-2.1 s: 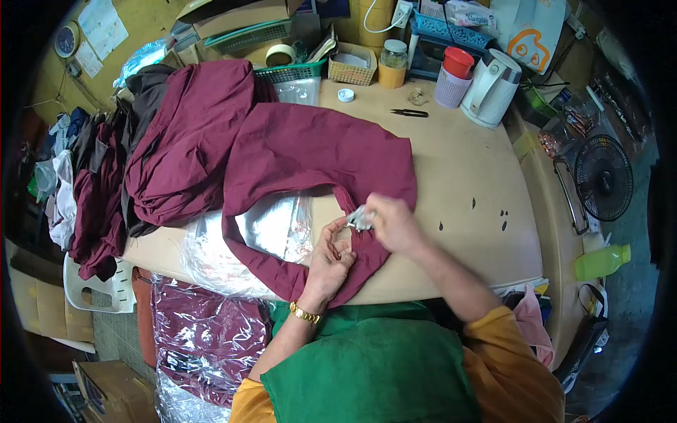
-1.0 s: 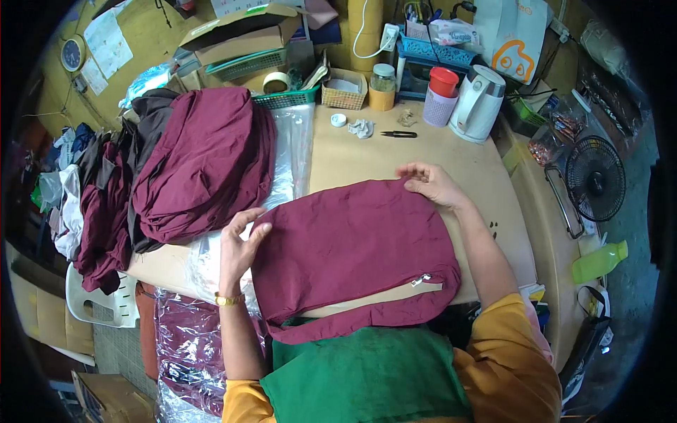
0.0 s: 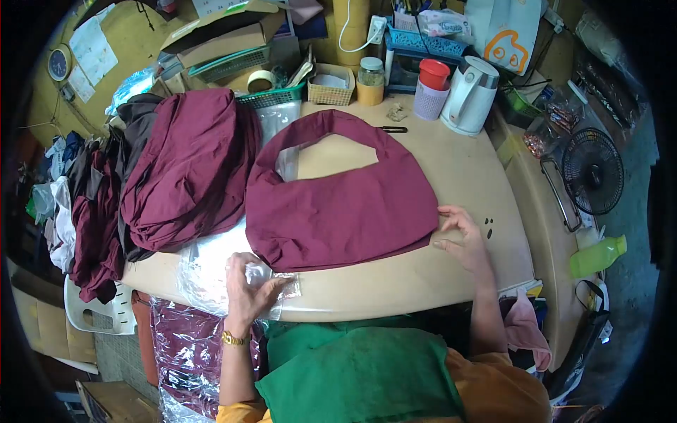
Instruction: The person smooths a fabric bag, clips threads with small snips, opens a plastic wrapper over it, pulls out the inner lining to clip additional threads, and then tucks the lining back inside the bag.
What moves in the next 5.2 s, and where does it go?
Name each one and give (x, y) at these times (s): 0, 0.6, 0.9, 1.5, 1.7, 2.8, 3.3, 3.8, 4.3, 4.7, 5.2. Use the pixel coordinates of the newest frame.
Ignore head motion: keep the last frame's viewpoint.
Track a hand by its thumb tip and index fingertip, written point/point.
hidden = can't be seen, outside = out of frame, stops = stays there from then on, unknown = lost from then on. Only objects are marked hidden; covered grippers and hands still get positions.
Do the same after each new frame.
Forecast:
maroon fabric shoulder bag: (341, 220) (343, 225) (343, 226) (350, 247) (351, 249) (345, 246) (340, 254) (332, 254) (326, 257) (328, 249) (349, 252)
left hand: (283, 279)/(268, 266) (280, 266)/(267, 257) (280, 259)/(271, 253) (247, 245)/(251, 253) (247, 245)/(251, 253) (299, 290)/(248, 257) (300, 300)/(257, 267) (262, 272)/(240, 255) (254, 252)/(232, 244) (399, 224)/(393, 222) (400, 256)/(393, 218)
right hand: (438, 246)/(443, 232) (429, 214)/(431, 207) (431, 219)/(432, 207) (438, 202)/(441, 211) (428, 216)/(431, 218) (281, 276)/(282, 256) (266, 248)/(276, 239) (260, 268)/(267, 259) (388, 217)/(411, 229) (433, 238)/(446, 222) (432, 247)/(454, 204)

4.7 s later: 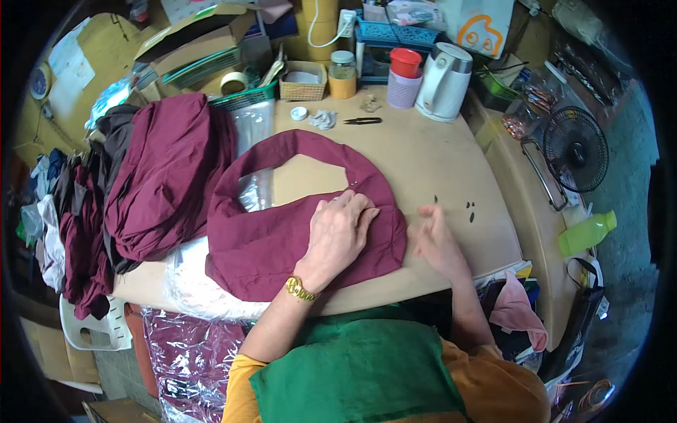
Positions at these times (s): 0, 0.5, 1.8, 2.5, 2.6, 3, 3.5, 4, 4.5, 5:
maroon fabric shoulder bag: (305, 243) (325, 245) (326, 235) (318, 233) (322, 235) (317, 234) (318, 233) (324, 229) (321, 234) (331, 239)
left hand: (374, 213)/(368, 211) (378, 245)/(367, 208) (254, 281)/(256, 272) (251, 278)/(223, 250) (226, 283)/(202, 261) (270, 292)/(269, 275) (250, 288)/(261, 256) (256, 284)/(263, 253) (253, 289)/(259, 261) (253, 302)/(252, 295)
right hand: (412, 225)/(424, 208) (411, 233)/(429, 189) (417, 252)/(417, 251) (362, 242)/(365, 199) (363, 244)/(365, 198) (392, 268)/(394, 224) (435, 250)/(432, 242) (398, 260)/(423, 206) (396, 234)/(411, 192) (432, 242)/(426, 233)

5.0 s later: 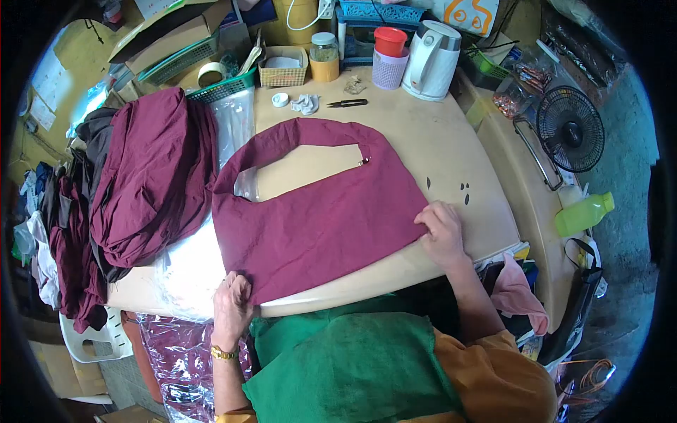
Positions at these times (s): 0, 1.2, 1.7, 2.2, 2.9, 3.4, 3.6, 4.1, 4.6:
maroon fabric shoulder bag: (319, 231) (314, 242) (319, 244) (324, 257) (329, 246) (323, 233) stops
left hand: (245, 301)/(243, 294) (280, 269)/(255, 237) (248, 221)/(226, 189) (217, 226)/(219, 224) (315, 245)/(294, 208) (266, 303)/(275, 274) (259, 305)/(260, 286) (207, 296)/(196, 285) (263, 293)/(265, 287)
right hand: (427, 227)/(420, 218) (364, 244)/(365, 202) (365, 179)/(372, 166) (403, 176)/(404, 179) (375, 204)/(383, 167) (365, 228)/(357, 193) (362, 232)/(358, 194) (360, 235)/(356, 193) (236, 266)/(227, 230)

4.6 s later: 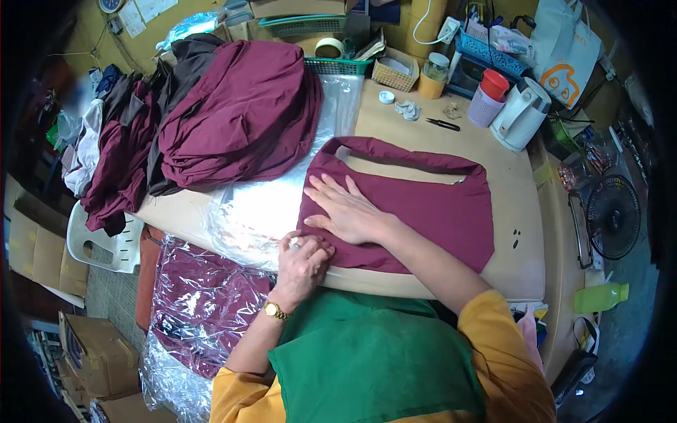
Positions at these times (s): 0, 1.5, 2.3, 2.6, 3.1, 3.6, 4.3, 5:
maroon fabric shoulder bag: (402, 220) (375, 225) (379, 239) (381, 242) (396, 227) (389, 224) (392, 220) (394, 236)
left hand: (324, 257)/(331, 252) (354, 254)/(335, 212) (437, 161)/(422, 142) (349, 163)/(346, 143) (417, 249)/(418, 194) (306, 240)/(270, 204) (382, 253)/(386, 217) (407, 240)/(399, 200)
right hand: (311, 223)/(312, 188) (418, 246)/(435, 214) (415, 252)/(427, 217) (451, 163)/(464, 152) (436, 209)/(452, 178) (429, 232)/(440, 203) (402, 236)/(414, 199) (414, 256)/(411, 221)

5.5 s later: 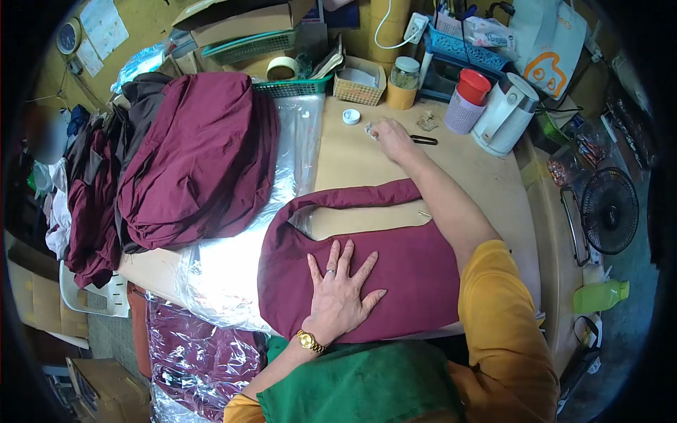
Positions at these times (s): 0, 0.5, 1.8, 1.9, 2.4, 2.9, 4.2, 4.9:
small crumpled white rag: (372, 130) (354, 241) (375, 143) stops
left hand: (384, 292)/(374, 254) (382, 292)/(373, 255) (381, 290)/(353, 245) (366, 274)/(336, 233) (340, 285)/(323, 255) (340, 286)/(324, 256) (340, 286)/(325, 257) (338, 288)/(329, 259)
right hand: (378, 137)/(374, 130) (361, 245)/(358, 242) (392, 171)/(393, 165) (389, 229)/(393, 216) (336, 239)/(340, 230) (341, 192)/(346, 201) (332, 221)/(332, 220) (323, 227)/(325, 230)

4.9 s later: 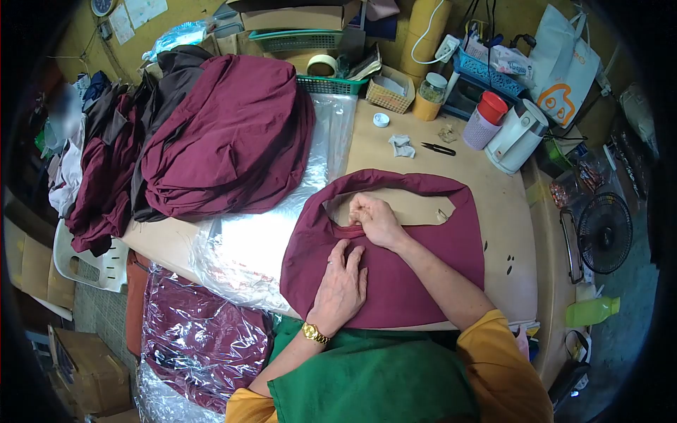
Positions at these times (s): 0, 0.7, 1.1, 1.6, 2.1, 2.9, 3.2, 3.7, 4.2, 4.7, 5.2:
maroon fabric shoulder bag: (385, 277) (388, 271) (387, 273) (386, 267) (398, 258) stops
clear plastic wrapper: (251, 249) (251, 249) (251, 249) (251, 249) (261, 251) (258, 247) (257, 246) (253, 241) (245, 248) (202, 286) (102, 412)
left hand: (363, 271)/(359, 242) (385, 283)/(373, 246) (386, 281)/(373, 241) (358, 233)/(341, 198) (230, 260)/(220, 252) (273, 268)/(268, 246) (255, 226)/(251, 231) (220, 249)/(216, 228) (212, 290)/(220, 291) (144, 337)/(156, 336) unknown
right hand: (352, 213)/(354, 216) (329, 237)/(324, 221) (412, 215)/(415, 216) (408, 246)/(423, 213) (324, 260)/(330, 234) (296, 279)/(298, 275) (269, 316)/(261, 310) (231, 266)/(231, 224) (252, 268)/(253, 261) (244, 261)/(241, 257) (248, 244)/(233, 236)

